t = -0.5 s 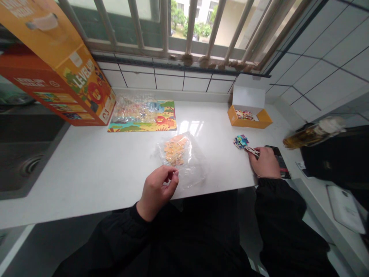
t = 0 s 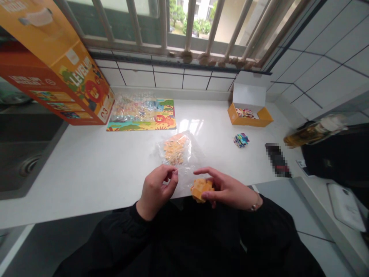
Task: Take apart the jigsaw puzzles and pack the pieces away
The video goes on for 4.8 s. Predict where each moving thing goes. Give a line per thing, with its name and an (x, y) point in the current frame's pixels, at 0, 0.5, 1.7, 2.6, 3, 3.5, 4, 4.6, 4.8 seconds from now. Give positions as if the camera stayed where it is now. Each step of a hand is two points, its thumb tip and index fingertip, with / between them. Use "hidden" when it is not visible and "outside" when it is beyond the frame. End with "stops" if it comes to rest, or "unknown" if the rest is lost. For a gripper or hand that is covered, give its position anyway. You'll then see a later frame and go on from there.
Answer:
stack of puzzle pieces with pink-purple picture: (202, 190) (192, 154) hidden hidden hidden hidden hidden hidden hidden
stack of puzzle pieces with blue-green picture: (241, 140) (241, 140) (241, 140) (238, 139) (244, 129) (241, 128) (215, 165) (196, 161) hidden
left hand: (176, 173)/(177, 174) (177, 175)/(179, 175) (192, 188)/(182, 191) (188, 183)/(179, 190) (187, 182)/(180, 190) (185, 181)/(186, 179) (186, 181)/(189, 171) (186, 185)/(193, 173) (184, 183)/(188, 173)
right hand: (203, 193)/(196, 172) (188, 157)/(188, 151) unknown

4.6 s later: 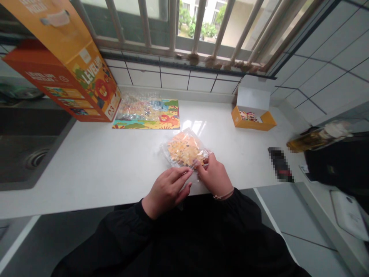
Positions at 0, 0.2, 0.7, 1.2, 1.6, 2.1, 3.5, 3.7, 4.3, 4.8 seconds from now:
clear plastic bag of orange puzzle pieces: (186, 152) (185, 152) (186, 152) (185, 151) (186, 151) (196, 149) (220, 118) stops
empty crinkled clear plastic bag: (140, 105) (140, 105) (140, 105) (140, 105) (140, 105) (140, 105) (140, 105) (140, 105) (140, 105) (157, 109)
left hand: (188, 184)/(196, 172) (186, 182)/(191, 172) (183, 168)/(181, 155) (184, 171)/(186, 160) (187, 173)/(188, 159) (190, 169)/(184, 151) (180, 160)/(179, 151) (163, 138)/(158, 130) (145, 121)/(141, 115) (147, 119)/(146, 112)
right hand: (196, 161)/(201, 155) (201, 166)/(204, 160) (194, 175)/(187, 167) (191, 168)/(190, 154) (194, 164)/(196, 152) (200, 161)/(203, 150) (211, 123)/(214, 113) (184, 124)/(186, 116) (167, 122)/(168, 111) (190, 111)/(186, 107)

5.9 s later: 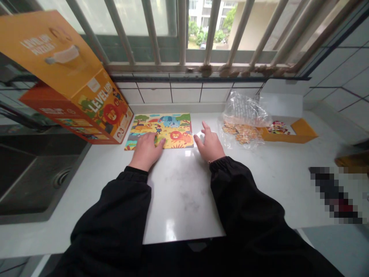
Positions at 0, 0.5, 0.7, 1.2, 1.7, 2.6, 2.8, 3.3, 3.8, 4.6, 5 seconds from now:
jungle animal jigsaw puzzle with green back: (160, 131) (166, 131) (170, 131) (179, 132) (177, 131) (199, 116) (190, 92) (177, 148) (179, 157) (174, 158) (174, 158)
left hand: (162, 140)/(157, 136) (149, 137)/(139, 135) (148, 137)/(141, 135) (152, 138)/(148, 138) (184, 151)/(177, 134) (186, 125)/(187, 127) (181, 107)/(182, 110) (162, 156)/(165, 152) (187, 183)/(187, 187) (213, 182)/(211, 166) (190, 140)/(182, 139)
right hand: (196, 135)/(203, 121) (197, 136)/(201, 127) (202, 133)/(206, 127) (215, 127)/(208, 129) (219, 123)/(198, 126) (223, 129)/(204, 134) (223, 128)/(205, 133) unknown

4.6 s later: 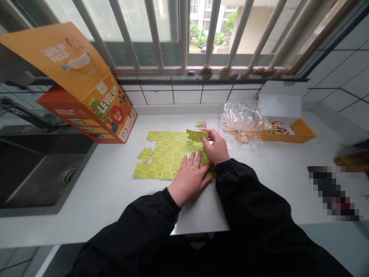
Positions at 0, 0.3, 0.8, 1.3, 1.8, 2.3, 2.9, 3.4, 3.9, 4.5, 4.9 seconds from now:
small bunch of green-backed puzzle pieces: (197, 136) (198, 138) (194, 144) (194, 146) (193, 148) (195, 145) (194, 145) (193, 147) stops
left hand: (213, 180)/(211, 164) (190, 139)/(183, 138) (191, 141)/(187, 141) (190, 144)/(188, 142) (192, 146)/(191, 145) (193, 145)/(189, 144) (191, 142)/(188, 141) (190, 144)/(191, 143) (191, 144)/(190, 143) (190, 144)/(190, 142) (187, 149)/(188, 137)
right hand: (202, 136)/(202, 131) (204, 132)/(205, 133) (198, 137)/(198, 139) (200, 139)/(198, 140) (195, 141)/(192, 143) (198, 141)/(201, 142) (197, 139)/(200, 140) (196, 140)/(199, 143) stops

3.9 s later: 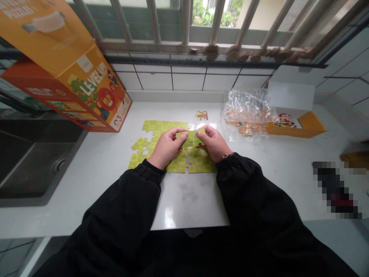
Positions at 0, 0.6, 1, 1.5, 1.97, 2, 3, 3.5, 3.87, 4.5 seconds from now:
small bunch of green-backed puzzle pieces: (192, 138) (192, 138) (190, 137) (190, 138) (187, 138) (187, 138) (183, 136) (184, 136) (183, 134) (184, 132)
short strip of green-backed puzzle pieces: hidden hidden hidden hidden hidden hidden (199, 137) (201, 136) (202, 134) (199, 126)
left hand: (190, 135)/(190, 134) (190, 135)/(190, 133) (186, 141)/(187, 128) (194, 140)/(191, 134) (190, 139)/(187, 133) (190, 139)/(187, 133) (186, 134)/(182, 128) (187, 136)/(184, 128) (185, 132)/(181, 126) (182, 130)/(182, 126)
right hand: (195, 132)/(199, 135) (195, 131)/(199, 135) (194, 132)/(199, 135) (198, 127)/(200, 133) (201, 119)/(201, 110) (201, 120)/(201, 110) (201, 131)/(201, 130) (206, 131)/(211, 123) (203, 135)/(203, 130) (205, 128)/(210, 120)

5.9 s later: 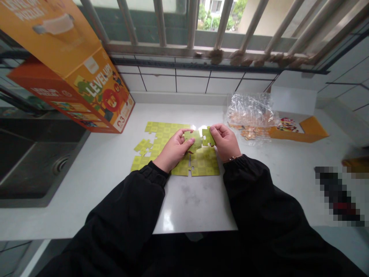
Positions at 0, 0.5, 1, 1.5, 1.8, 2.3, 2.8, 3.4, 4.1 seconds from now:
small bunch of green-backed puzzle pieces: (193, 140) (193, 143) (176, 132) (184, 138) (183, 137) (179, 135) (191, 142) (192, 142) (198, 147)
short strip of green-backed puzzle pieces: (208, 138) (199, 142) hidden hidden hidden hidden hidden hidden hidden
green-backed puzzle corner section: (205, 162) (205, 162) (205, 162) (204, 160) (203, 157) (210, 154) (207, 140) (206, 145) (209, 141)
left hand: (198, 139)/(194, 133) (203, 147)/(199, 137) (175, 123)/(177, 126) (189, 133)/(183, 131) (186, 132)/(181, 130) (181, 129)/(175, 128) (201, 146)/(195, 135) (201, 148)/(196, 135) (202, 145)/(203, 139)
right hand: (210, 127)/(210, 132) (199, 135)/(204, 138) (203, 132)/(202, 135) (211, 139)/(213, 143) (203, 140)/(207, 132) (205, 148)/(206, 137) (204, 134)/(212, 127) (205, 134)/(211, 129) unknown

